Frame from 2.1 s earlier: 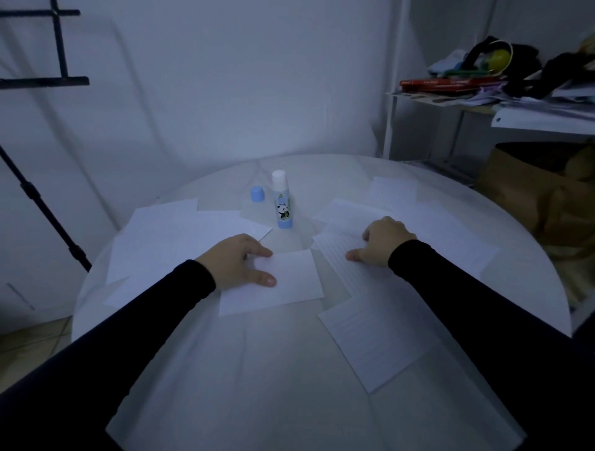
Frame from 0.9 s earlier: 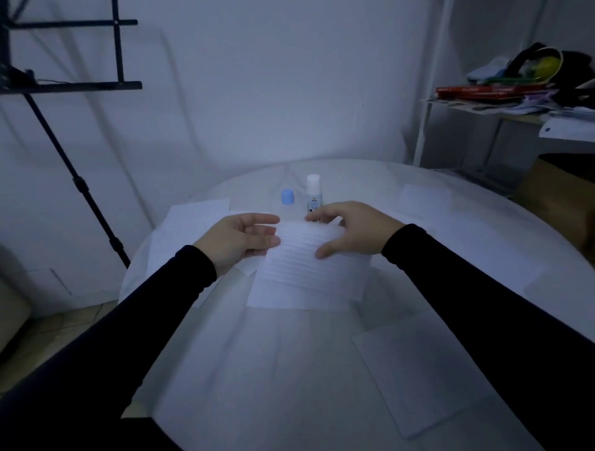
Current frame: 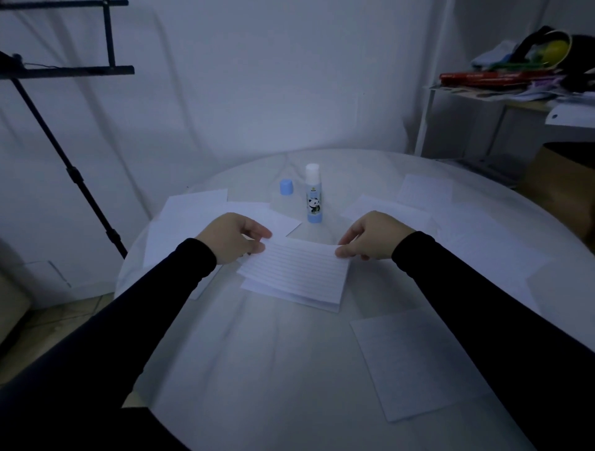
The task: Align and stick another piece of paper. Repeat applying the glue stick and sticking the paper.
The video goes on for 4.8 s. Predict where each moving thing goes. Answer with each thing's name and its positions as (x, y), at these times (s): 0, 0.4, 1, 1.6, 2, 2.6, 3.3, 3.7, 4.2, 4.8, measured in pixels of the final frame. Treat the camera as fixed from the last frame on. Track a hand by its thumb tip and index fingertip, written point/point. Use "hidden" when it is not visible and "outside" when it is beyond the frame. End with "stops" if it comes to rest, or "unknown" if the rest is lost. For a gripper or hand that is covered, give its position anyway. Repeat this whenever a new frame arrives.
lined paper sheet: (297, 268) (298, 274) (297, 276) (299, 277) (300, 278) (307, 283) (302, 286) (288, 286) (243, 318) (247, 324)
lined paper sheet: (418, 360) (418, 360) (418, 360) (418, 360) (418, 360) (434, 363) (427, 320) (405, 323) stops
blank white paper sheet: (268, 222) (268, 222) (268, 222) (268, 222) (268, 222) (268, 222) (268, 222) (267, 230) (269, 230) (253, 231)
left hand: (263, 246)/(270, 237) (264, 252)/(272, 245) (275, 244)/(282, 229) (288, 279)/(289, 253) (277, 293)/(290, 263) (324, 270)/(312, 248) (314, 286)/(300, 257) (265, 236)/(261, 226) (271, 240)/(271, 228) (232, 246)/(233, 221)
right hand: (335, 253)/(340, 250) (336, 261)/(340, 253) (318, 249)/(325, 233) (312, 287)/(314, 255) (323, 294)/(313, 263) (373, 323)/(346, 248) (378, 281)/(371, 237) (303, 280)/(297, 255) (258, 318)/(249, 288) (266, 236)/(262, 224)

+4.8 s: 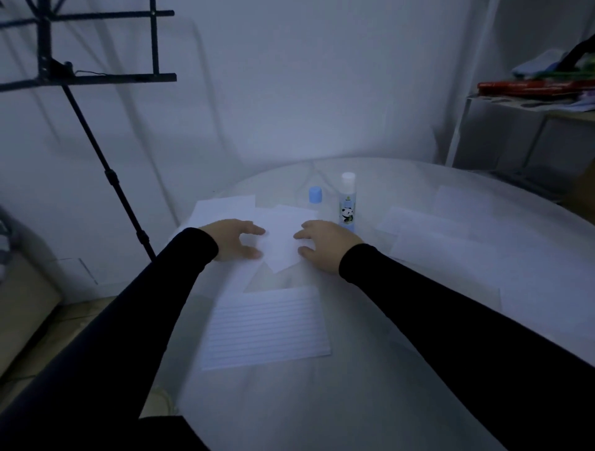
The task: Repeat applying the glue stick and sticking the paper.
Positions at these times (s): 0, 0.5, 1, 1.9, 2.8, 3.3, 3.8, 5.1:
panda glue stick: (348, 202) (348, 202) (348, 202) (348, 203) (314, 203) (349, 219) (357, 222) (378, 227)
blank white paper sheet: (286, 239) (298, 247) (327, 270) (356, 269) (356, 268) (351, 273) (354, 275) (362, 277)
blank white paper sheet: hidden hidden (311, 228) hidden (315, 240) stops
left hand: (263, 253)/(264, 228) (262, 256)/(258, 234) (287, 245)/(297, 232) (359, 214)/(348, 202) (322, 232)/(303, 220) (349, 228)/(346, 219) (369, 218)/(361, 213) (381, 221)/(395, 191)
right hand: (298, 245)/(293, 232) (310, 261)/(310, 251) (340, 275)/(336, 260) (367, 273)/(362, 254) (366, 277)/(360, 260) (375, 282)/(375, 253) (379, 281)/(380, 251) (379, 286)/(378, 266)

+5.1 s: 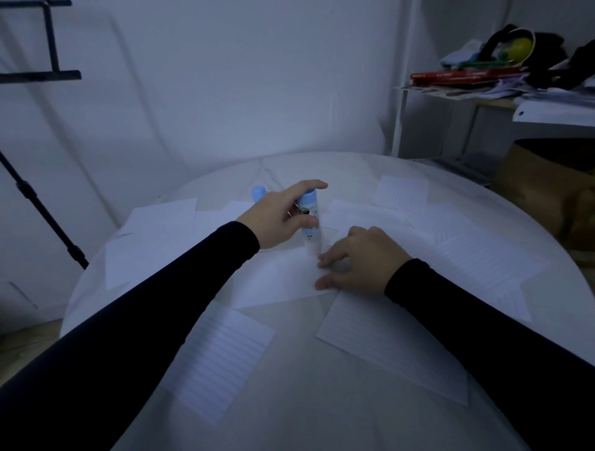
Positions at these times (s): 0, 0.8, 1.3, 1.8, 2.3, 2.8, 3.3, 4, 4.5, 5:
panda glue stick: (310, 223) (277, 227) (250, 232) (231, 234) (233, 254) (233, 260) (237, 245) (241, 229) (277, 229) (311, 253)
left hand: (312, 217)/(323, 185) (282, 222)/(297, 191) (252, 224)/(268, 195) (235, 227)/(250, 198) (242, 250)/(254, 221) (241, 255)/(253, 227) (242, 239)/(252, 214) (245, 223)/(254, 198) (289, 225)/(281, 183) (319, 249)/(316, 214)
right hand: (311, 283)/(313, 262) (308, 280)/(305, 254) (310, 281)/(305, 255) (309, 281)/(305, 256) (262, 287)/(263, 268) (263, 287)/(267, 272) (264, 287)/(266, 272) (265, 290)/(266, 274) (319, 274)/(309, 260) (328, 275)/(316, 266)

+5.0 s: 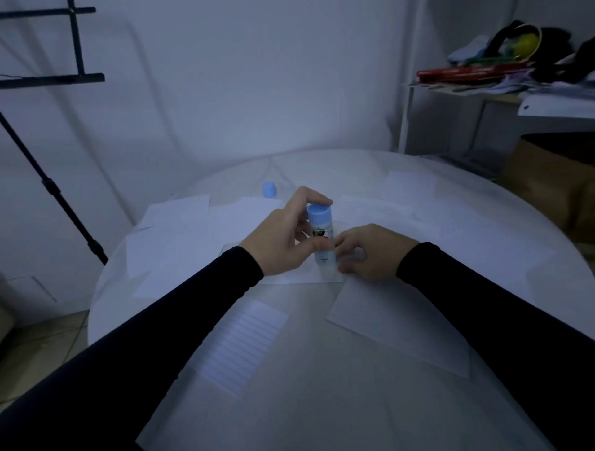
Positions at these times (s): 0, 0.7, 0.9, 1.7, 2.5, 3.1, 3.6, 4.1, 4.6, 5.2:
panda glue stick: (323, 242) (311, 247) (292, 246) (240, 245) (254, 218) (291, 204) (298, 216) (287, 220) (265, 227) (243, 218)
blank white paper sheet: (302, 270) (297, 267) (304, 263) (294, 259) (291, 279) (296, 280) (295, 282) (294, 281) (294, 281) (299, 280)
left hand: (330, 238)/(327, 205) (317, 240)/(320, 211) (298, 239)/(299, 209) (250, 239)/(244, 215) (264, 213)/(253, 181) (299, 198)/(292, 171) (304, 210)/(301, 185) (295, 215)/(295, 189) (273, 224)/(272, 201) (251, 210)/(238, 182)
right hand: (337, 265)/(326, 257) (332, 264)/(327, 256) (333, 266)/(327, 258) (332, 266)/(326, 259) (303, 269)/(288, 254) (300, 277)/(286, 260) (297, 281)/(286, 261) stops

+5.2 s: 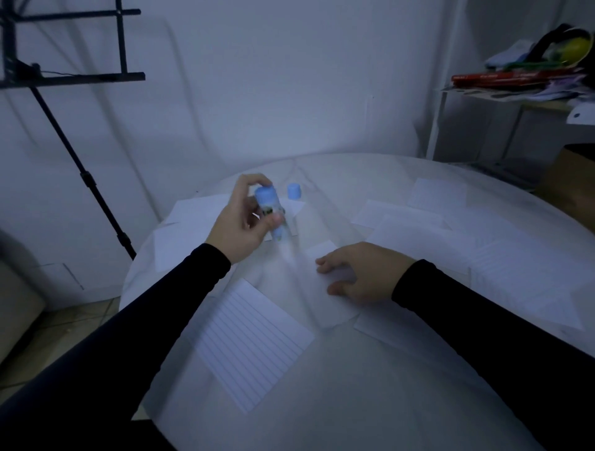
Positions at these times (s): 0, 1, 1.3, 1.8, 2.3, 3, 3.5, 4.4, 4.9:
panda glue stick: (274, 219) (316, 194) (323, 195) stops
lined paper sheet: (404, 333) (404, 333) (404, 333) (404, 333) (443, 321) (361, 256) (320, 264) (317, 272) (316, 272)
blank white paper sheet: (325, 284) (319, 272) (318, 274) (324, 274) (321, 271) (288, 276) (288, 276) (288, 276) hidden
left hand: (282, 211)/(271, 182) (325, 207)/(310, 194) (334, 211)/(317, 201) (332, 229)/(325, 216) (324, 279)/(319, 259) (318, 235)/(312, 238) (287, 247)/(280, 234) (284, 257)/(281, 250) (310, 274)/(312, 247)
right hand: (324, 287)/(314, 265) (323, 288)/(318, 267) (335, 283)/(319, 267) (352, 282)/(347, 255) (390, 310)/(380, 273) (348, 253)/(343, 217) (354, 254)/(361, 247) (351, 262)/(361, 244) (321, 279)/(316, 255)

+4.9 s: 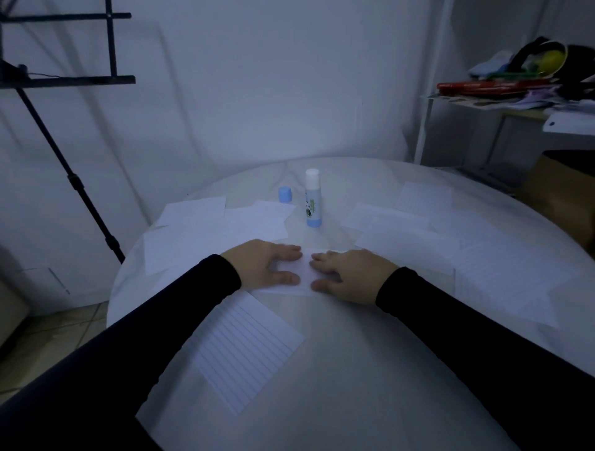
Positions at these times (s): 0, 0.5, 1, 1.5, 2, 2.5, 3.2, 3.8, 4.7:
lined paper sheet: (242, 347) (242, 347) (239, 346) (239, 341) (255, 329) (256, 321) (238, 361) (255, 354) (227, 367)
lined paper sheet: (305, 274) (307, 272) (298, 271) (307, 271) (309, 275) (279, 255) (255, 318) (271, 314) (241, 331)
left hand: (300, 277)/(303, 249) (276, 282)/(282, 253) (246, 311)/(252, 281) (241, 316)/(246, 287) (255, 309)/(252, 285) (230, 286)/(230, 279) (264, 321)/(275, 288) (283, 317)/(292, 292) (248, 241)/(246, 232)
right hand: (310, 282)/(306, 258) (332, 287)/(327, 257) (302, 283)/(310, 249) (302, 287)/(329, 249) (331, 246)/(333, 247) (313, 225)/(311, 230) (293, 280)/(296, 258) (302, 279)/(304, 257) (280, 239)/(282, 231)

